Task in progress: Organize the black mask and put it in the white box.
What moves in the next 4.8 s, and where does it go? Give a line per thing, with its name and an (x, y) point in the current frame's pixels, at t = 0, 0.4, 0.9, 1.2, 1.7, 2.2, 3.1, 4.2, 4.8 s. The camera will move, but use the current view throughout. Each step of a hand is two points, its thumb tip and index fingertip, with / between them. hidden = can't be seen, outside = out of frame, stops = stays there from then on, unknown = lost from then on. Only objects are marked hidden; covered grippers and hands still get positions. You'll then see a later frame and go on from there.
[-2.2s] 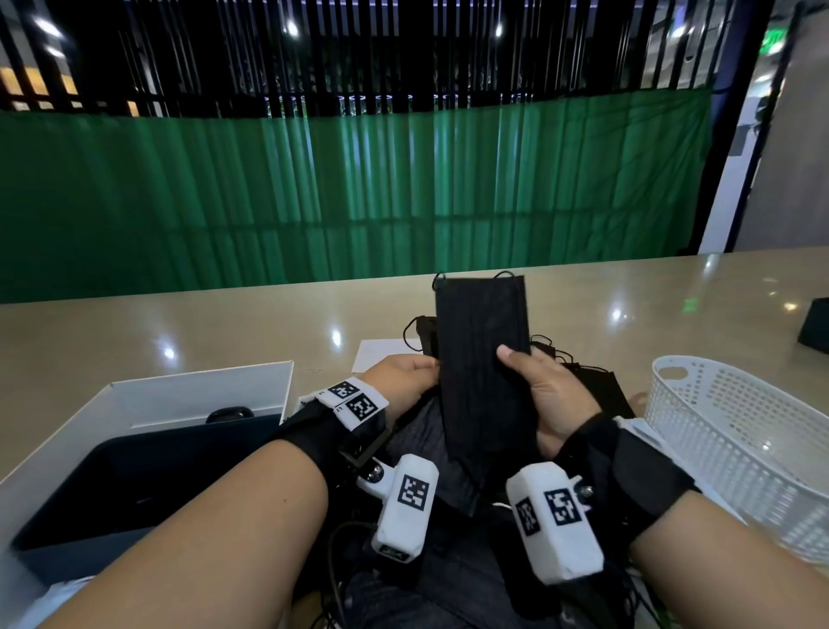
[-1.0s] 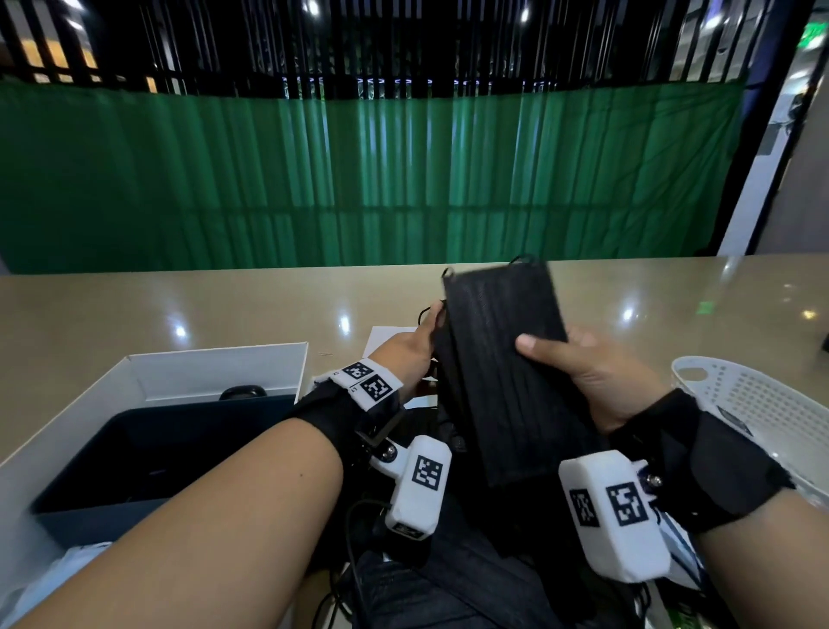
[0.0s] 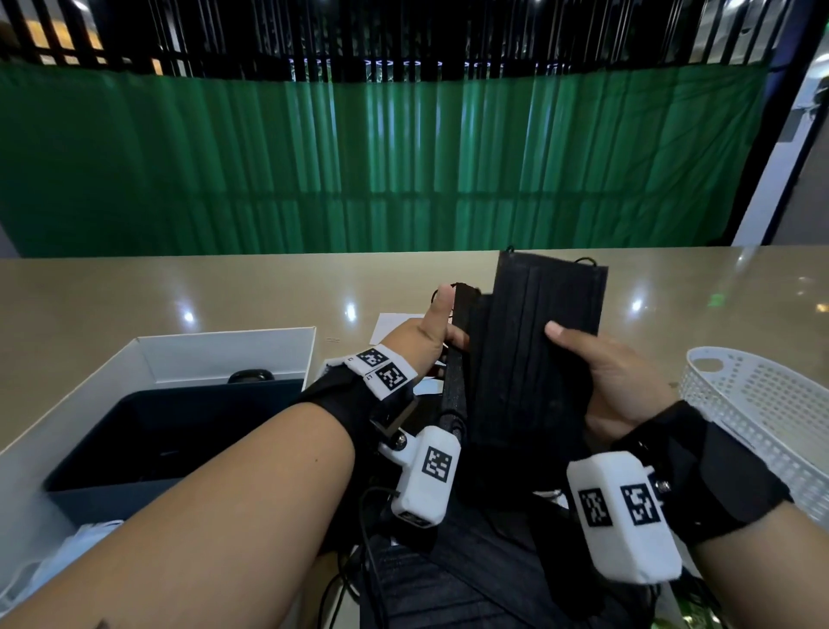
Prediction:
stack of black masks: (534, 357) (501, 369) (463, 352) (487, 342) (480, 315) (463, 293) (468, 325) (508, 381) (514, 376)
left hand: (459, 274)/(480, 355) (489, 350)/(486, 362) (461, 314)/(466, 310) (486, 316)/(444, 295) (482, 322)/(481, 350) (469, 320)/(473, 325) (497, 367)/(503, 356) (482, 322)/(482, 348) (441, 300)/(438, 312)
right hand: (543, 331)/(512, 324) (504, 342)/(487, 338) (472, 376)/(450, 368) (497, 349)/(497, 328) (493, 346)/(490, 339) (495, 364)/(483, 356) (519, 349)/(498, 345) (543, 396)/(528, 381) (559, 392)/(552, 379)

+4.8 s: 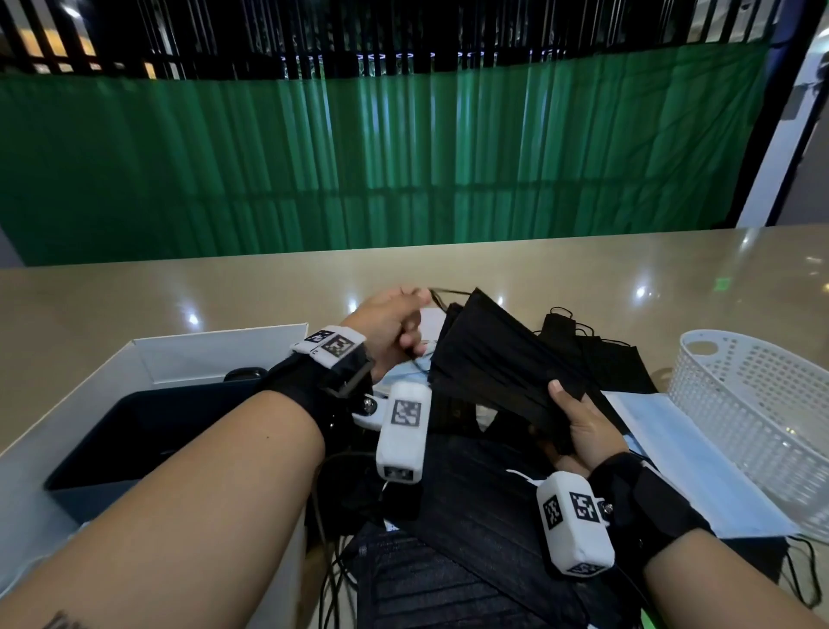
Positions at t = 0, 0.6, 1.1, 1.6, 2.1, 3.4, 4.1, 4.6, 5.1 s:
stack of black masks: (503, 366) (501, 384) (493, 376) (482, 322) (266, 334) (129, 459) (154, 413) (176, 424) (180, 393)
left hand: (428, 293)/(425, 305) (463, 387)/(436, 394) (436, 352)/(427, 329) (407, 301)/(395, 269) (211, 316)/(203, 280) (38, 406)/(46, 406) (92, 364)/(103, 352) (106, 394)/(122, 377) (90, 357)/(96, 338)
right hand: (550, 381)/(542, 368) (551, 376)/(537, 358) (536, 376)/(524, 365) (578, 316)/(572, 326) (396, 327)/(410, 343) (194, 428)/(229, 403) (221, 450)/(238, 405) (221, 465)/(240, 393) (221, 471)/(244, 371)

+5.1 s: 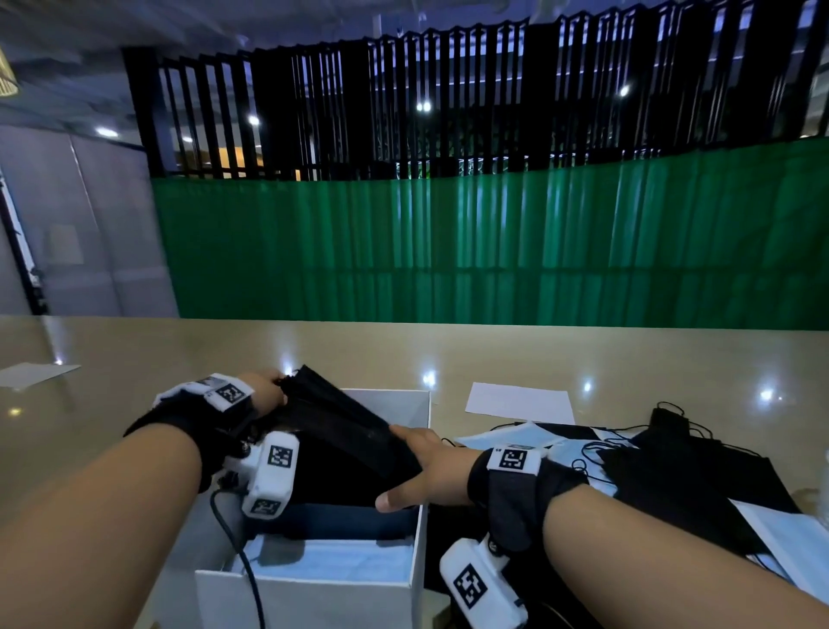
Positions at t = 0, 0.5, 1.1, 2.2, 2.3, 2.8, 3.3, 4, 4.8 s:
stack of black masks: (339, 434) (337, 466) (335, 481) hidden hidden hidden hidden hidden hidden
stack of black masks: hidden hidden hidden hidden hidden hidden (680, 539) (682, 512) (648, 489)
left hand: (279, 397)/(280, 383) (300, 448)/(301, 412) (309, 363)/(307, 367) (370, 389)/(370, 410) (398, 375)/(403, 389) (563, 430)/(547, 440) (541, 507)/(518, 508) (542, 547)/(507, 545) (542, 434)/(542, 434)
right hand: (376, 505)/(388, 423) (378, 502)/(388, 425) (375, 497)/(390, 430) (378, 489)/(391, 432) (396, 480)/(400, 428) (641, 505)/(639, 500) (715, 545)/(726, 540) (700, 491)/(720, 502) (668, 460)/(652, 460)

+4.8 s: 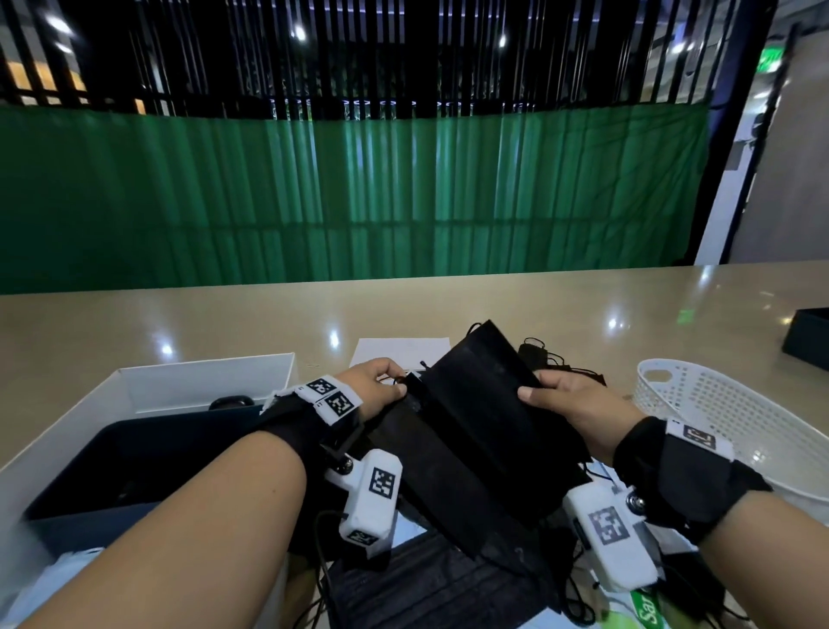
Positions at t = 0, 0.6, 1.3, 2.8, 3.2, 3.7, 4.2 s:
stack of black masks: (499, 421) (474, 408) (460, 377) (389, 357) stops
small bunch of pleated black masks: (440, 584) (440, 584) (440, 584) (440, 584) (440, 584) (431, 580) (487, 510)
left hand: (408, 384)/(406, 384) (401, 360)/(410, 332) (373, 304)/(405, 316) (382, 323)/(383, 327) stops
right hand: (514, 393)/(502, 394) (512, 390)/(467, 372) (476, 364)/(485, 362) (472, 483)/(480, 476) (472, 495)/(484, 474) (458, 536)/(450, 515) (506, 478)/(528, 459)

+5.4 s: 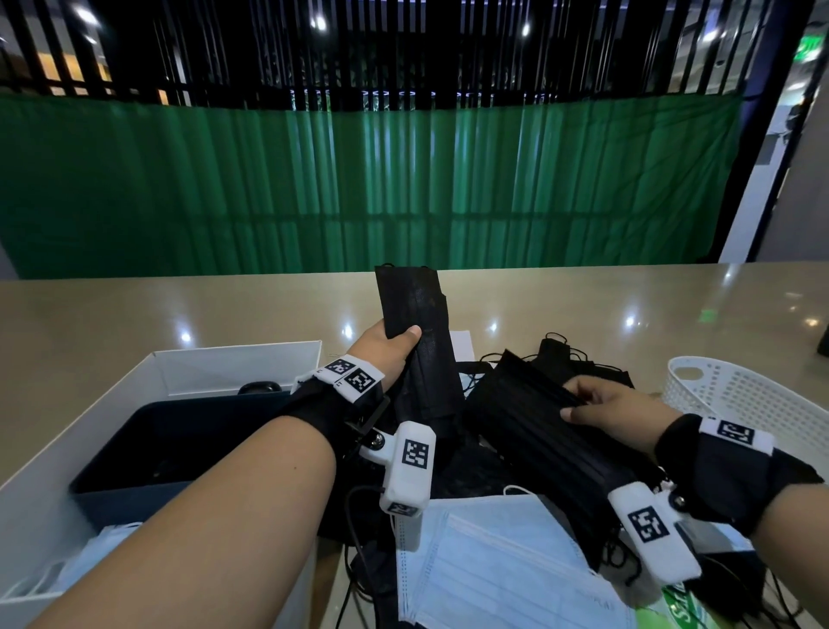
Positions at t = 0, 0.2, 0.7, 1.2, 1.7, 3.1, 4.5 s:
stack of black masks: (421, 350) (421, 350) (441, 366) (467, 375) (464, 387) (457, 391) (457, 354)
small bunch of pleated black masks: (551, 441) (552, 437) (537, 338) (493, 366) (465, 387) (457, 391) (457, 354)
left hand: (417, 319)/(415, 319) (416, 319)/(415, 318) (438, 359)/(435, 336) (446, 345)/(421, 307) (474, 364)/(408, 299) (460, 380)/(450, 380) (456, 350)/(465, 353)
right hand: (557, 416)/(559, 413) (563, 410)/(558, 413) (559, 341)/(534, 314) (492, 358)/(482, 350) (466, 362)/(458, 359) (483, 386)/(476, 361) (499, 384)/(481, 381)

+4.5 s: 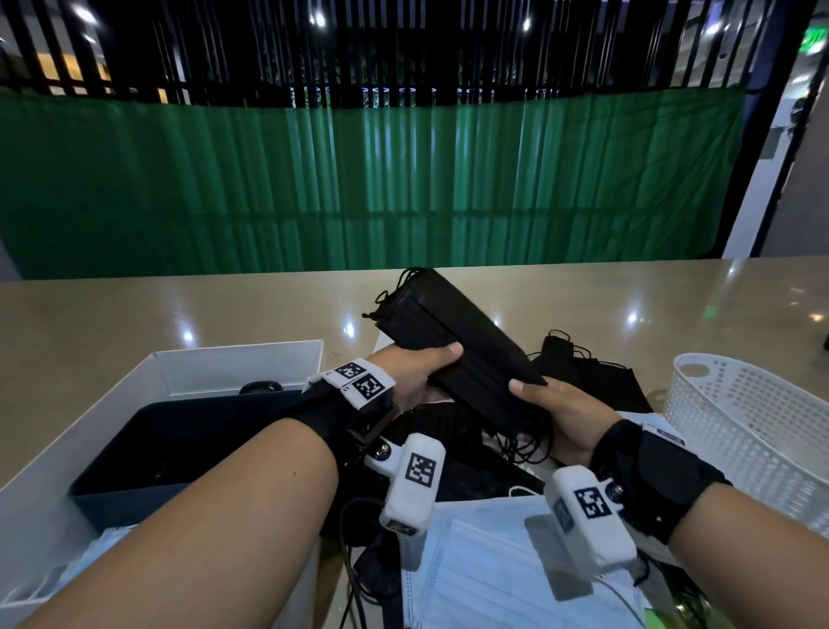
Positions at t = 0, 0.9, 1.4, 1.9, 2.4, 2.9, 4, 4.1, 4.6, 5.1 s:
stack of black masks: (460, 353) (502, 393) (503, 413) (502, 408) (512, 400) (507, 402) (502, 401) (503, 400) (503, 406) (500, 357)
small bunch of pleated black masks: (460, 353) (502, 393) (503, 413) (502, 408) (512, 400) (507, 402) (502, 401) (503, 400) (503, 406) (500, 357)
left hand: (459, 349)/(468, 351) (465, 384)/(438, 320) (503, 428)/(481, 430) (476, 393)/(450, 395) (464, 376)/(449, 373) (442, 344)/(438, 347) (425, 348)/(418, 327) (411, 340)/(411, 316) (463, 393)/(424, 411) (439, 346)/(425, 354)
right hand: (503, 383)/(484, 380) (553, 389)/(529, 393) (549, 406)/(531, 388) (548, 405)/(531, 397) (563, 399)/(550, 393) (560, 399)/(540, 390) (557, 401)/(539, 389) (558, 401)/(541, 389) (566, 388)/(542, 375) (630, 374)/(640, 379)

